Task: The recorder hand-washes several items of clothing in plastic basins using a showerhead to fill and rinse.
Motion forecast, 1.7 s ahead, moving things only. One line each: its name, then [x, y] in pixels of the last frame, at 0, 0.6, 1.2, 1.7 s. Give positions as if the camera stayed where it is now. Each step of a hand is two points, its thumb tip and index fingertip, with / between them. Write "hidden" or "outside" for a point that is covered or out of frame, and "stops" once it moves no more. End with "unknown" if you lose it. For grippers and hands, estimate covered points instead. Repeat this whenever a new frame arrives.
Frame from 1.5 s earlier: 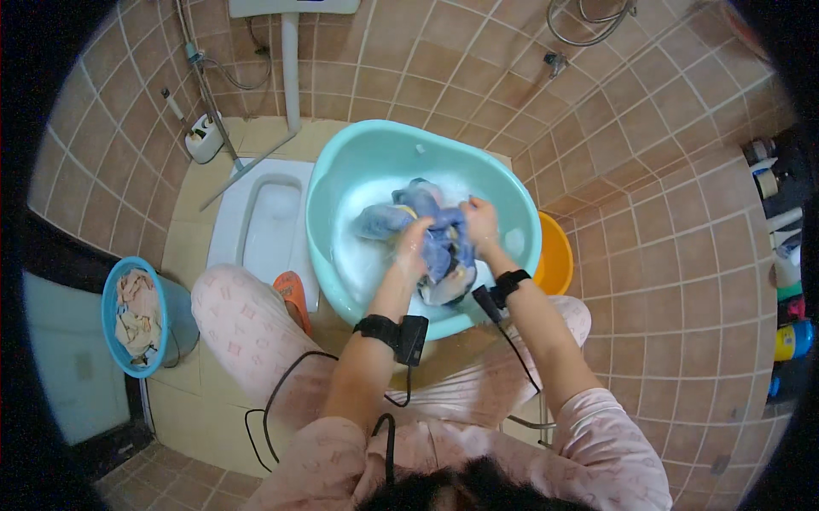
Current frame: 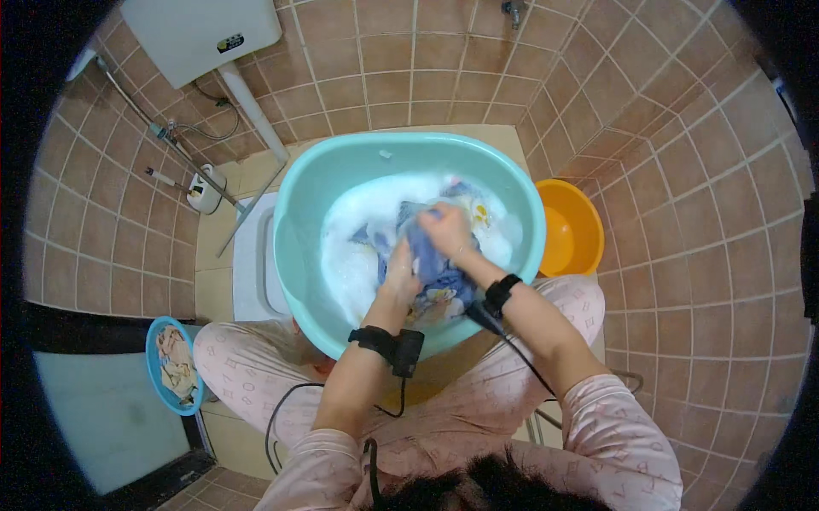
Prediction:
blue patterned garment: [429, 253] [410, 252] [434, 265] [439, 234]
left hand: [411, 227]/[432, 226] [397, 237]/[410, 229] [468, 262]/[458, 268] [393, 207]/[420, 220]
right hand: [414, 223]/[422, 222] [397, 242]/[404, 246] [436, 228]/[438, 238] [463, 183]/[451, 163]

